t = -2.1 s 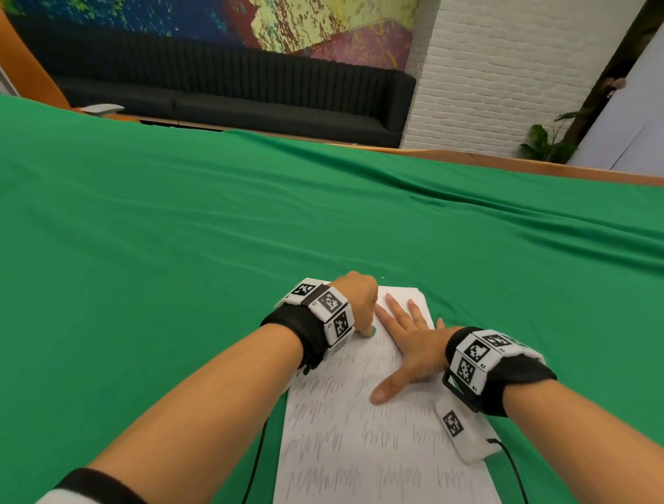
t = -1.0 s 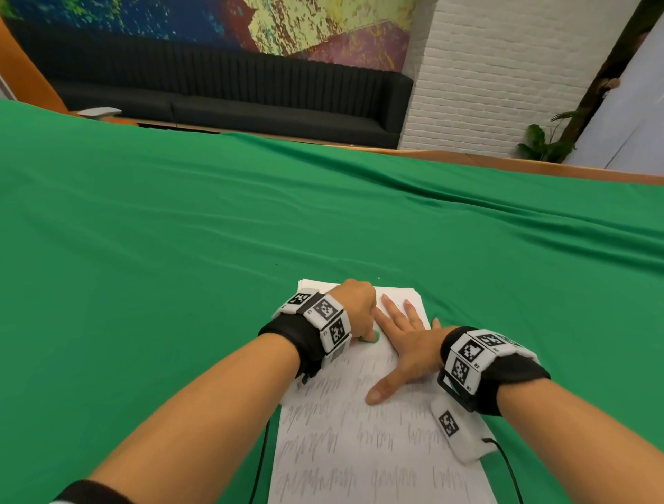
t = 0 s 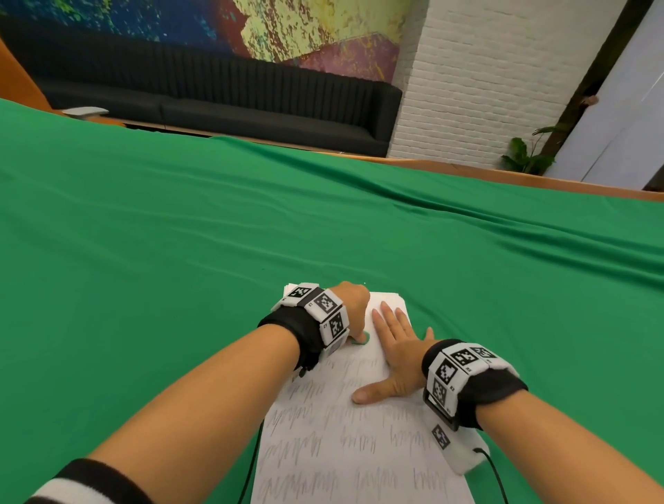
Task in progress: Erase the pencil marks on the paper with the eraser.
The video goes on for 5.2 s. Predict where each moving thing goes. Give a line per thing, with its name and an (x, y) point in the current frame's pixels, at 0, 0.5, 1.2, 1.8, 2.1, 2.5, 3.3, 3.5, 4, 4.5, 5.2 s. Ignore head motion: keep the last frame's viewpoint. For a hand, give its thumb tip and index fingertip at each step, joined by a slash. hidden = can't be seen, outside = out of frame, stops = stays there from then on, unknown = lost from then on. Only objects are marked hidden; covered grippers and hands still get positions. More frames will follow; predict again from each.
small green eraser: (364, 338) (363, 340) (358, 337) (347, 331) hidden hidden hidden (345, 328) (333, 344) (324, 344) (313, 308)
left hand: (368, 339)/(355, 331) (363, 338)/(350, 329) (359, 339)/(346, 337) (345, 329)/(332, 322) (362, 324)/(350, 318) (359, 318)/(352, 319) (290, 301)/(287, 303) (341, 329)/(328, 330) (328, 338)/(318, 335) (317, 335)/(311, 338) (266, 297)/(261, 299)

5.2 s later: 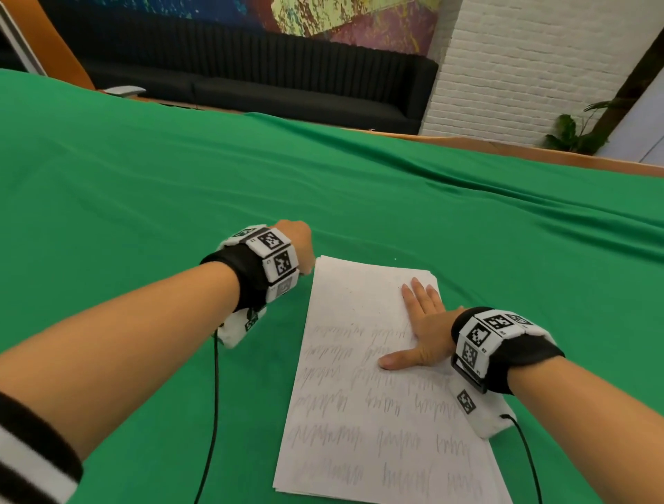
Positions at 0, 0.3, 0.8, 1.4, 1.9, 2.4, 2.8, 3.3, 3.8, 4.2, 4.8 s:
small green eraser: (346, 278) (342, 263) hidden hidden (410, 306) (408, 323) (413, 318) (416, 318) (420, 316) (422, 324) hidden
left hand: (300, 266)/(295, 267) (349, 255)/(343, 263) (416, 249)/(401, 259) (393, 346)/(404, 286) stops
right hand: (381, 367)/(406, 286) (387, 302)/(408, 251) (400, 257)/(410, 261) (413, 276)/(412, 289) (405, 302)/(412, 306) (402, 313)/(413, 319) (409, 312)/(418, 316) (411, 311)/(423, 318) (418, 309)/(436, 320) (419, 319)/(437, 329) (418, 321)/(442, 327)

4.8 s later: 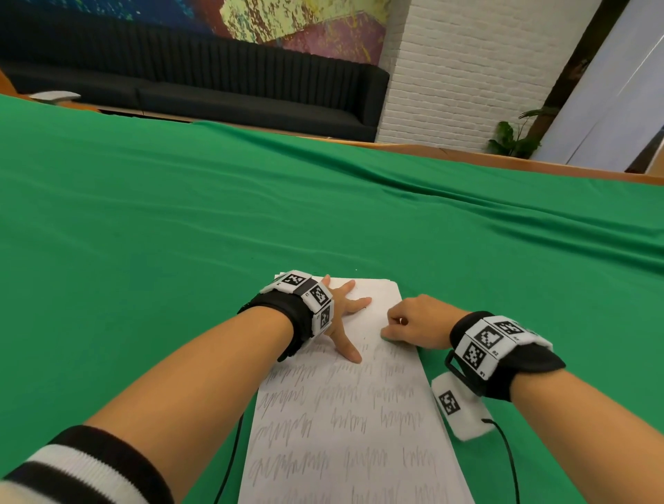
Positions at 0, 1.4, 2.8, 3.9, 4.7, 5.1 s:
small green eraser: hidden (371, 323) hidden (300, 321) (275, 351) (273, 348)
left hand: (355, 360)/(368, 296) (356, 361)/(370, 296) (356, 360)/(370, 295) (274, 386)/(289, 310) (268, 389)/(290, 311) (268, 389)/(290, 312)
right hand: (381, 332)/(405, 336) (371, 326)/(393, 329) (410, 312)/(431, 319) (292, 324)/(290, 329) (274, 349)/(286, 348) (268, 347)/(284, 345)

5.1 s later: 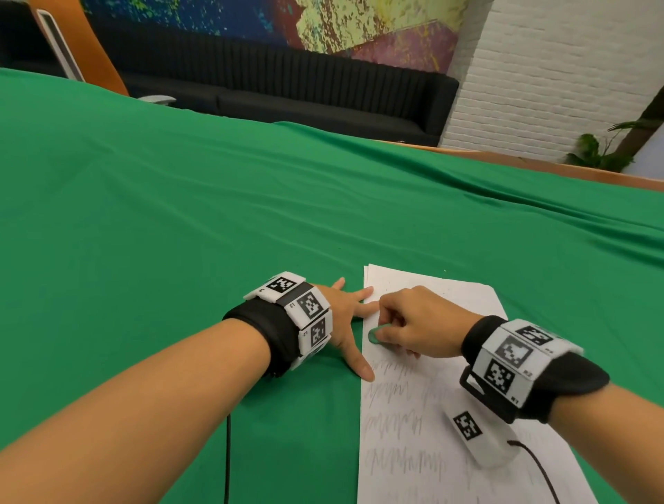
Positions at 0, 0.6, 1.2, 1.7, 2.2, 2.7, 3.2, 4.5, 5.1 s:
small green eraser: (375, 336) (380, 330) (381, 343) (384, 349) (389, 345) (397, 345) (399, 354) (414, 351) (422, 335)
right hand: (369, 334)/(386, 334) (377, 328)/(393, 329) (379, 339)/(397, 341) (381, 346)/(399, 343) (387, 341)/(404, 340) (395, 342)/(413, 339) (398, 350)/(416, 346) (411, 345)/(430, 344) (420, 335)/(437, 335)

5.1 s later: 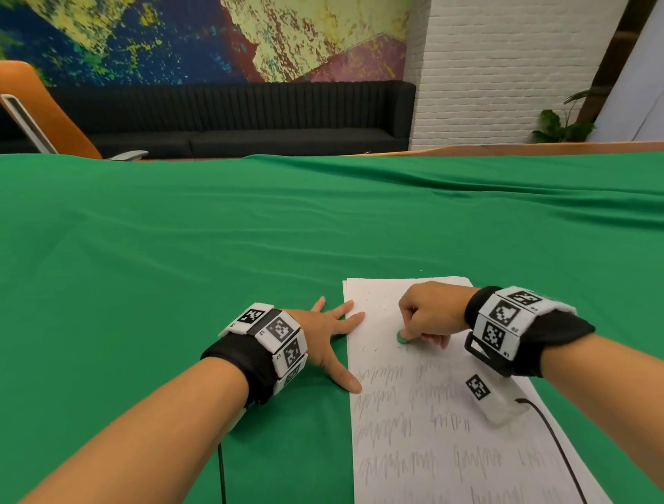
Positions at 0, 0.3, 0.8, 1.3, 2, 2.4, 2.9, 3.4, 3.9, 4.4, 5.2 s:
small green eraser: (403, 338) (404, 333) (407, 341) (406, 336) (387, 351) (396, 332) (390, 342) (366, 351) (378, 328) (395, 331) (397, 340)
right hand: (401, 339)/(416, 335) (404, 331)/(419, 328) (408, 339)/(421, 335) (403, 334)/(418, 330) (383, 348)/(399, 341) (388, 329)/(404, 323) (384, 339)/(404, 337) (364, 350)/(383, 350) (374, 329)/(393, 327) (393, 335)/(411, 332) (394, 345)/(416, 342)

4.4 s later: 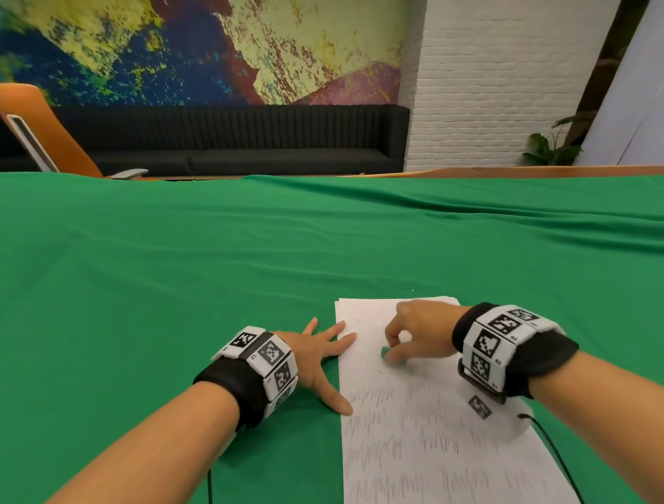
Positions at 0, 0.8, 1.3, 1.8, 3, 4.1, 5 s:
small green eraser: (385, 353) (387, 362) (384, 346) (383, 369) (350, 351) (411, 352) (417, 358)
left hand: (344, 414)/(355, 334) (345, 414)/(354, 334) (346, 412)/(355, 334) (345, 412)/(354, 334) (349, 414)/(355, 329) (402, 404)/(414, 329) (403, 404)/(406, 331)
right hand: (384, 358)/(401, 354) (385, 368)/(406, 364) (380, 349)/(399, 346) (382, 369)/(405, 367) (350, 352)/(369, 353) (413, 345)/(405, 345) (412, 358)/(424, 356)

